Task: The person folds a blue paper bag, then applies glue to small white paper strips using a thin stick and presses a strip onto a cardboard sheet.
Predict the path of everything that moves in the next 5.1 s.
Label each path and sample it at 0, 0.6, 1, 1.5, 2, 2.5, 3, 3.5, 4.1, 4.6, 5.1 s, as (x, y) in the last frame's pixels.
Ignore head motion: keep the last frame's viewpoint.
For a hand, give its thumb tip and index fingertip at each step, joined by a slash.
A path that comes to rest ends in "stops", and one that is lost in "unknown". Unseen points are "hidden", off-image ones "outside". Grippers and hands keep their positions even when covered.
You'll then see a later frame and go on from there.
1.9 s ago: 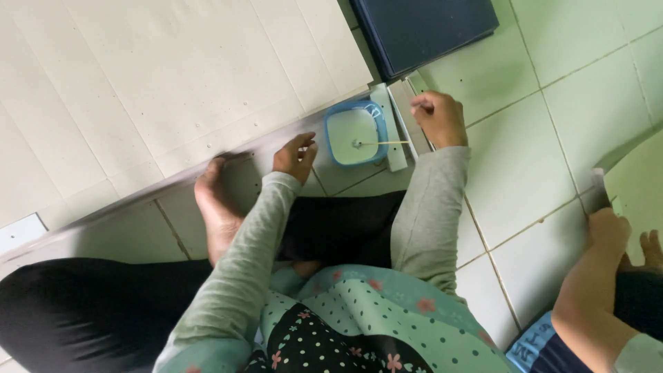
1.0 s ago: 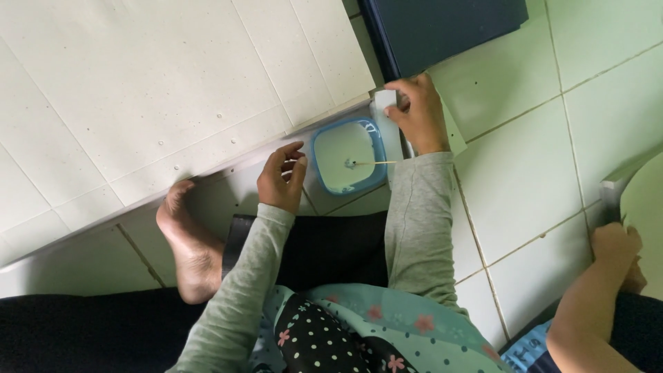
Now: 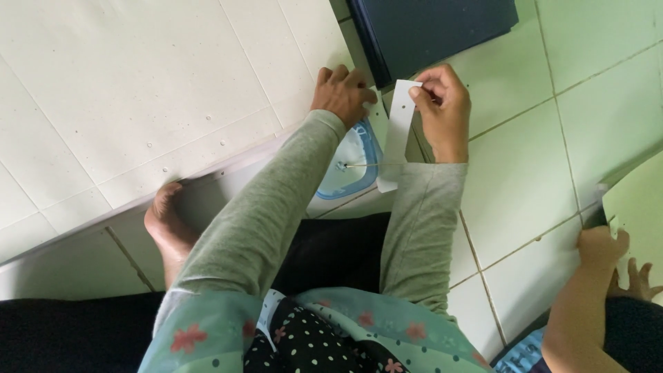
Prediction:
white paper strip with two holes: (399, 135) (418, 106) (301, 147) (266, 197) (284, 206) stops
thin wooden glue stick: (369, 165) (369, 165) (370, 165) (371, 166) (356, 165) (352, 184) (348, 189) (345, 191) (341, 182) (304, 205) (299, 207)
left hand: (365, 112)/(371, 103) (367, 119)/(377, 104) (317, 174)/(293, 148) (239, 205)/(230, 175) (260, 216)/(253, 186) (268, 219)/(261, 190) (273, 222)/(264, 194) stops
right hand: (411, 90)/(419, 83) (476, 80)/(495, 72) (292, 160)/(295, 146) (391, 161)/(402, 157) (351, 172)/(350, 168) (330, 199)/(334, 198) (326, 205)/(329, 200) (333, 204)/(325, 199) (345, 193)/(341, 177) (297, 216)/(290, 205) (290, 217)/(283, 209)

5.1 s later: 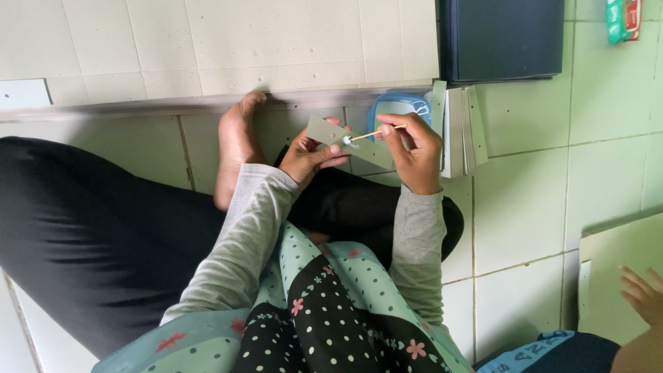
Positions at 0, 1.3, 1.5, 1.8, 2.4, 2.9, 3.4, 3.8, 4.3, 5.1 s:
thin wooden glue stick: (376, 133) (379, 134) (391, 135) (375, 130) (373, 133) (379, 132) (395, 133) (383, 130) (375, 131) (434, 133)
left hand: (342, 148)/(337, 122) (339, 146)/(334, 120) (339, 145)/(334, 120) (340, 146)/(336, 121) (338, 146)/(334, 119) (337, 144)/(333, 118) (336, 142)/(332, 118) (337, 142)/(332, 118) (336, 143)/(332, 118) (330, 138)/(327, 115)
right hand: (384, 124)/(380, 116) (387, 121)/(381, 115) (399, 122)/(393, 114) (385, 120)/(379, 113) (381, 123)/(375, 116) (390, 123)/(384, 114) (405, 121)/(399, 113) (393, 119)/(389, 110) (385, 118)/(380, 111) (446, 129)/(456, 118)

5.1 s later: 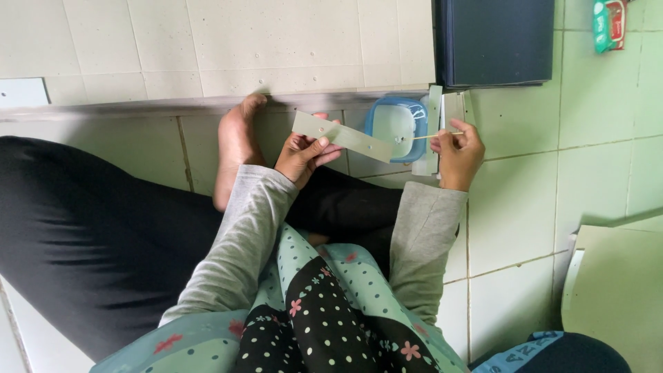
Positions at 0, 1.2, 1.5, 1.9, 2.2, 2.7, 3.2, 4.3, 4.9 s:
white paper strip with two holes: (343, 136) (319, 123) (309, 78) (272, 90) (269, 87) (257, 83) (256, 86) (267, 89) (272, 112)
left hand: (329, 139)/(325, 117) (269, 155)/(274, 115) (254, 116)/(242, 74) (243, 111)/(220, 57) (254, 113)/(221, 61) (277, 126)/(264, 101) (274, 132)/(261, 102) (267, 128)/(239, 93) (255, 118)/(265, 96)
right hand: (442, 131)/(451, 121) (341, 151)/(327, 138) (319, 110)/(327, 76) (296, 106)/(303, 75) (290, 108)/(303, 76) (276, 112)/(301, 76) (272, 118)/(310, 80) (278, 127)/(272, 99) (295, 124)/(291, 93)

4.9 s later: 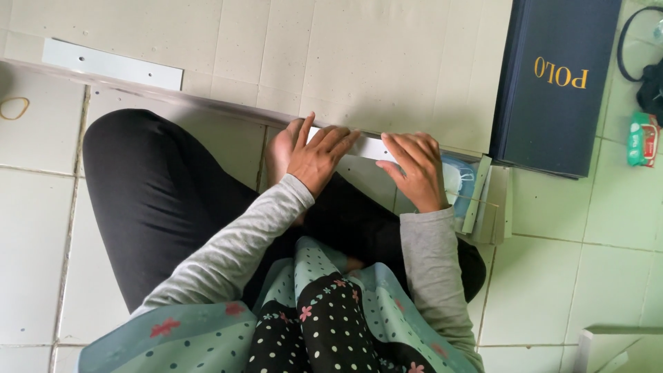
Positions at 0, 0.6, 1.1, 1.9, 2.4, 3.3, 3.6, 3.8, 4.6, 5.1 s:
white paper strip with two holes: (359, 146) (390, 109) (389, 108) (395, 110) (387, 115) (393, 113) (393, 112) (392, 113) stops
large creased cardboard sheet: (271, 54) (292, 65) (287, 66) (286, 74) (292, 73) stops
left hand: (341, 146)/(357, 132) (306, 135)/(313, 101) (332, 132)/(329, 118) (343, 126)/(344, 130) (346, 130)/(344, 131) (362, 117)/(345, 119) (361, 125)/(342, 123) (356, 133)/(340, 131) (354, 132)/(345, 137) (351, 131)/(347, 135)
right hand: (377, 161)/(384, 136) (408, 127)/(414, 110) (403, 127)/(412, 109) (408, 130)/(415, 111) (402, 131)/(409, 110) stops

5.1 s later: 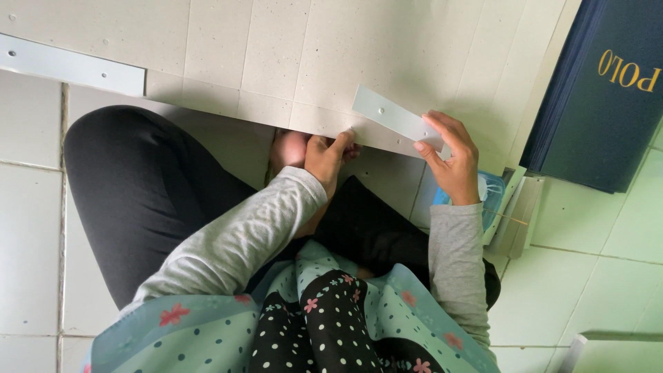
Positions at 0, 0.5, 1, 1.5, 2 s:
white paper strip with two holes: (401, 120) (400, 123) (400, 123) (399, 123) (387, 133)
right hand: (416, 142)/(424, 116) (414, 144)/(423, 118) (414, 144)/(424, 118) (413, 143)/(422, 117) (407, 150)/(413, 124)

